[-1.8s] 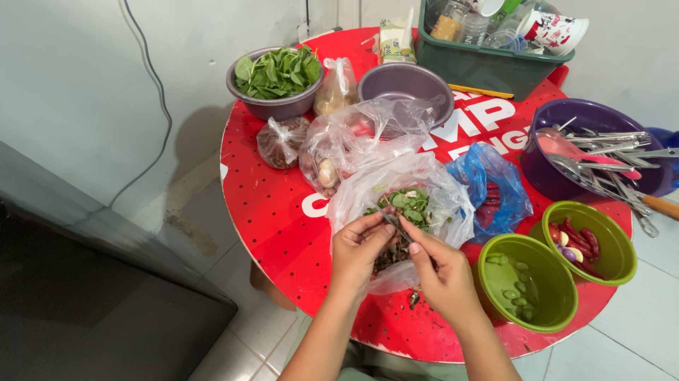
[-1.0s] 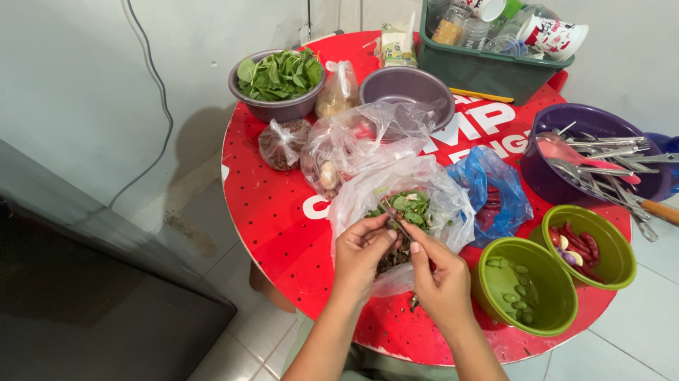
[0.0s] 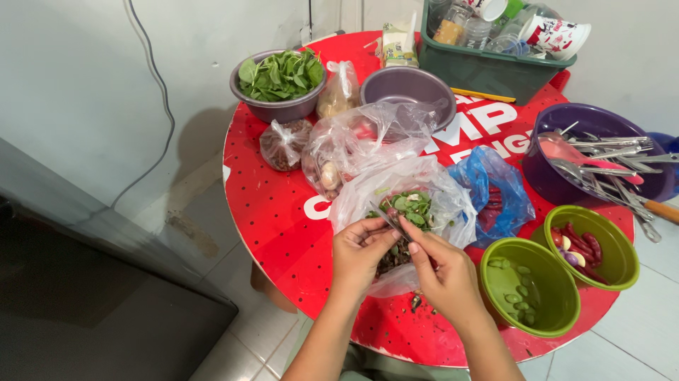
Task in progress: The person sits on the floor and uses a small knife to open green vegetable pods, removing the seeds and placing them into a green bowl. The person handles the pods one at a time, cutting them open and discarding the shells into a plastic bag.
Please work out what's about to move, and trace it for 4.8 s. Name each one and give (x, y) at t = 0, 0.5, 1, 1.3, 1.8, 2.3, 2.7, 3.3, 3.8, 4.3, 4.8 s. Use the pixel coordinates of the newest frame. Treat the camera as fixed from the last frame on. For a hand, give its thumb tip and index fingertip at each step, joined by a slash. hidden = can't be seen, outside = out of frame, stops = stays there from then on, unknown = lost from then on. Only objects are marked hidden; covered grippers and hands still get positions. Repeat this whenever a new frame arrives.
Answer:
small paring knife: (403, 234) (406, 236) (405, 239) (412, 234) (413, 235) (413, 236) (413, 232) (413, 235) (414, 236) (412, 234) (419, 232)
right hand: (412, 247)/(404, 218) (416, 251)/(408, 222) (416, 254)/(406, 224) (420, 245)/(409, 225) (422, 244)/(411, 225) (422, 248)/(411, 228) (423, 245)/(411, 228) (420, 247)/(411, 227) (417, 251)/(410, 223) (424, 246)/(415, 227) (426, 241)/(413, 233)

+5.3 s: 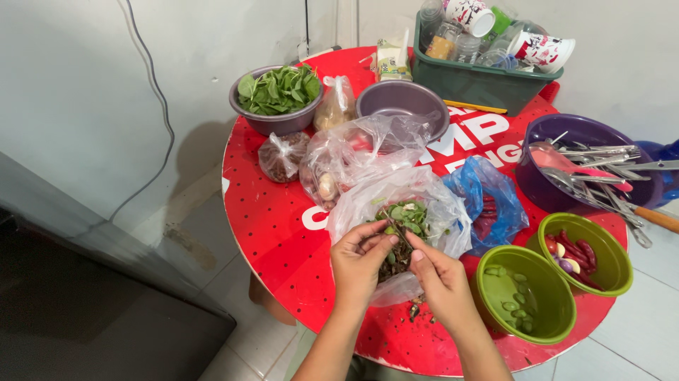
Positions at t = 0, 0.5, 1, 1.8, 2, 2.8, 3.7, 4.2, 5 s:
left hand: (391, 239)/(386, 223) (392, 239)/(375, 211) (393, 239)/(378, 213) (394, 238)/(381, 215) (391, 239)/(383, 216) (395, 239)/(386, 217) (396, 241)/(392, 223) (391, 240)/(393, 227) (393, 240)/(387, 223)

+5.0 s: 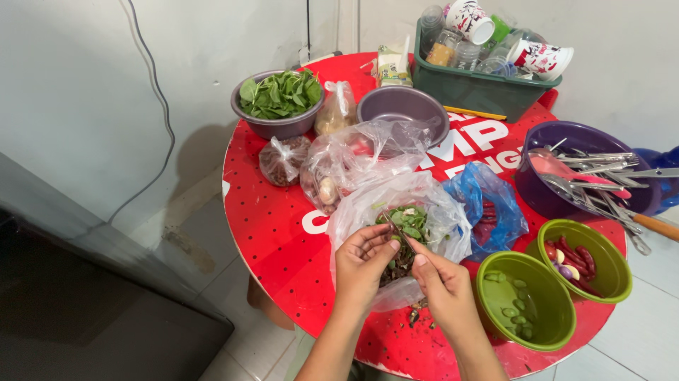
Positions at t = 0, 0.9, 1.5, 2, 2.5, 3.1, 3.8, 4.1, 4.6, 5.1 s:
right hand: (419, 260)/(409, 240) (433, 253)/(417, 235) (421, 257)/(414, 239) (425, 258)/(416, 239) (419, 261)/(413, 240) (419, 259)/(412, 239) (427, 255)/(418, 238) (431, 253)/(423, 235) (414, 265)/(410, 243) (422, 260)/(411, 239)

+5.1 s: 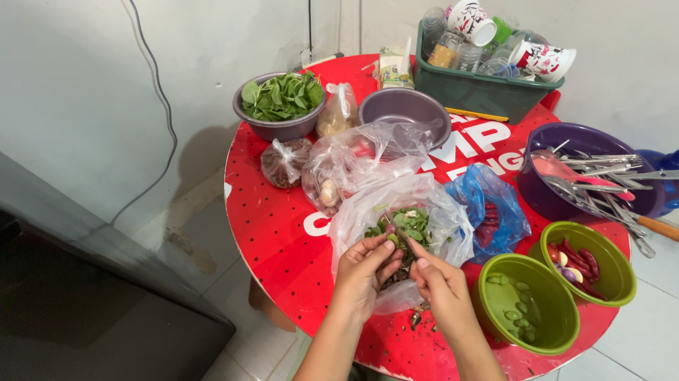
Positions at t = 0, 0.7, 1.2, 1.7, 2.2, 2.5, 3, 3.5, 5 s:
small paring knife: (412, 251) (414, 250) (411, 249) (410, 247) (411, 248) (406, 248) (405, 249) (403, 252) (526, 269)
green seed with dark shell: (393, 239) (392, 241) (394, 242) (395, 242) (393, 241) (390, 241) (389, 242) (385, 240) (477, 258)
left hand: (386, 245)/(387, 240) (385, 245)/(388, 236) (385, 245)/(390, 237) (387, 247)/(391, 238) (389, 246)/(388, 230) (389, 246)/(385, 229) (385, 245)/(381, 228) (385, 243)/(377, 225) (474, 264)/(476, 248)
right hand: (422, 263)/(410, 242) (425, 260)/(412, 241) (419, 261)/(411, 242) (420, 260)/(412, 241) (420, 263)/(415, 244) (413, 264)/(407, 243) (413, 264)/(406, 244) (409, 266)/(403, 242) (532, 275)/(530, 260)

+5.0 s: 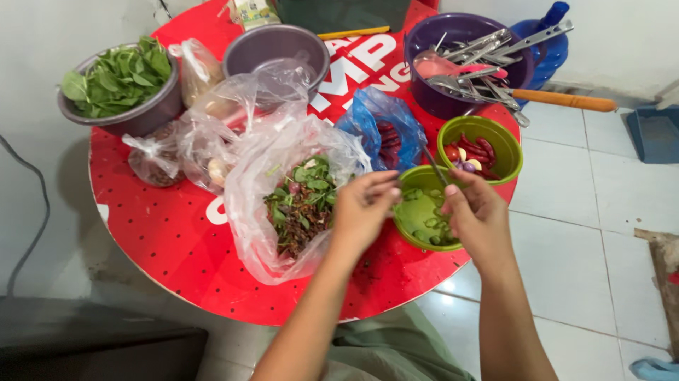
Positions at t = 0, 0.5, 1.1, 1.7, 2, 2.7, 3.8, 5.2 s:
small paring knife: (445, 183) (412, 206) (401, 209) (347, 209) (333, 206) (331, 192) stops
green seed with dark shell: hidden hidden (366, 241) (324, 201) (314, 201) (317, 196) (315, 194) (311, 191)
left hand: (395, 193)/(395, 175) (361, 233)/(368, 218) (368, 255)/(365, 241) (320, 208)/(319, 195) (314, 207)/(310, 197) (317, 202)/(311, 192) (315, 202)/(309, 188) (308, 199)/(306, 187)
right hand: (450, 189)/(449, 173) (419, 214)/(414, 197) (408, 215)/(403, 198) (350, 214)/(336, 194) (336, 216)/(325, 194) (343, 201)/(329, 191) (342, 195)/(329, 180) (339, 191)/(343, 211)

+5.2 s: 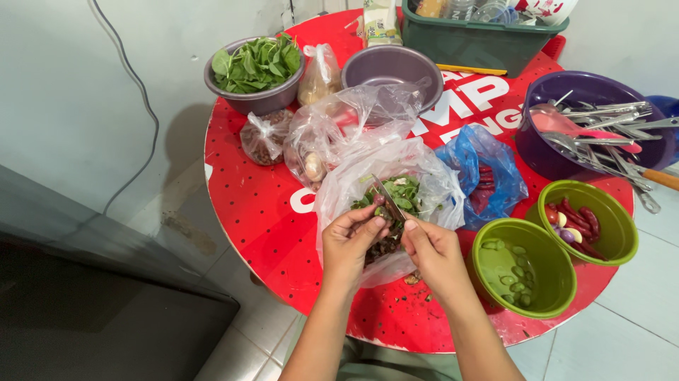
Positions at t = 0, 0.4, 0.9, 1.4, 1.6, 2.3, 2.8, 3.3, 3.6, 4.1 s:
right hand: (409, 219)/(406, 239) (398, 232)/(389, 204) (408, 228)/(399, 206) (409, 232)/(398, 208) (407, 234)/(399, 209) (409, 232)/(401, 212) (416, 232)/(401, 212) (411, 236)/(399, 211) (406, 237)/(395, 212) (418, 237)/(401, 216)

